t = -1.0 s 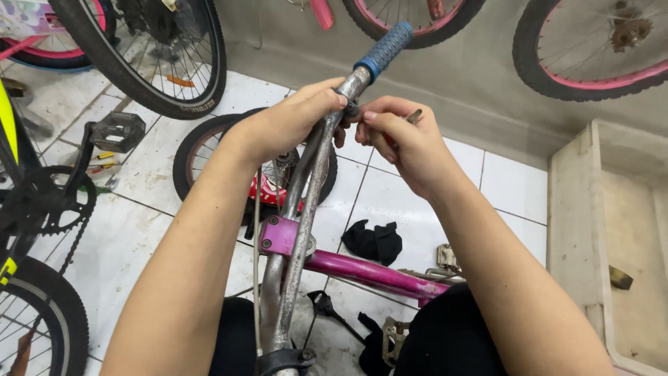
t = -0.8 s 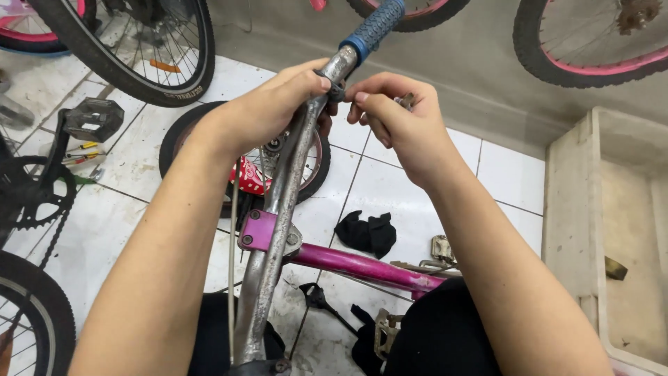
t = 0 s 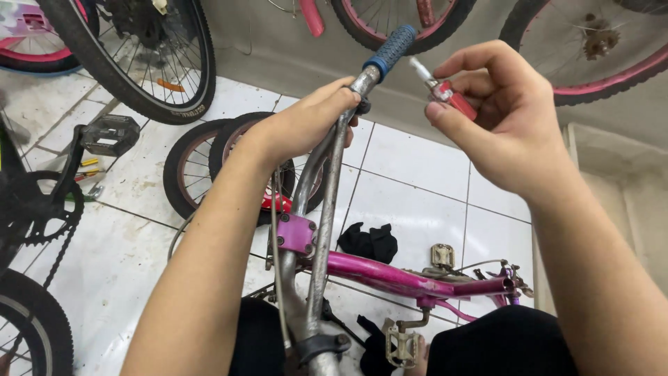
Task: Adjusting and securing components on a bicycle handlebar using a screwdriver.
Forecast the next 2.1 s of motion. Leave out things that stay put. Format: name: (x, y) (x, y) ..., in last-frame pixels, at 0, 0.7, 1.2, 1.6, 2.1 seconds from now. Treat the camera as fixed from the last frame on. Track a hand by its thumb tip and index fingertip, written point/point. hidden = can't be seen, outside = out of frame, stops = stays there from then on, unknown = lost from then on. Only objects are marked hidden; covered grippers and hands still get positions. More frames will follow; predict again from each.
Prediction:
red-handled screwdriver: (447, 93) (407, 75) (398, 85) (392, 86) (386, 88)
left hand: (351, 93)/(365, 105) (352, 97)/(372, 90) (356, 97)/(374, 103) stops
right hand: (434, 108)/(443, 75) (402, 88)/(399, 64) (384, 105)/(384, 80) (381, 103)/(380, 83) (379, 106)/(374, 82)

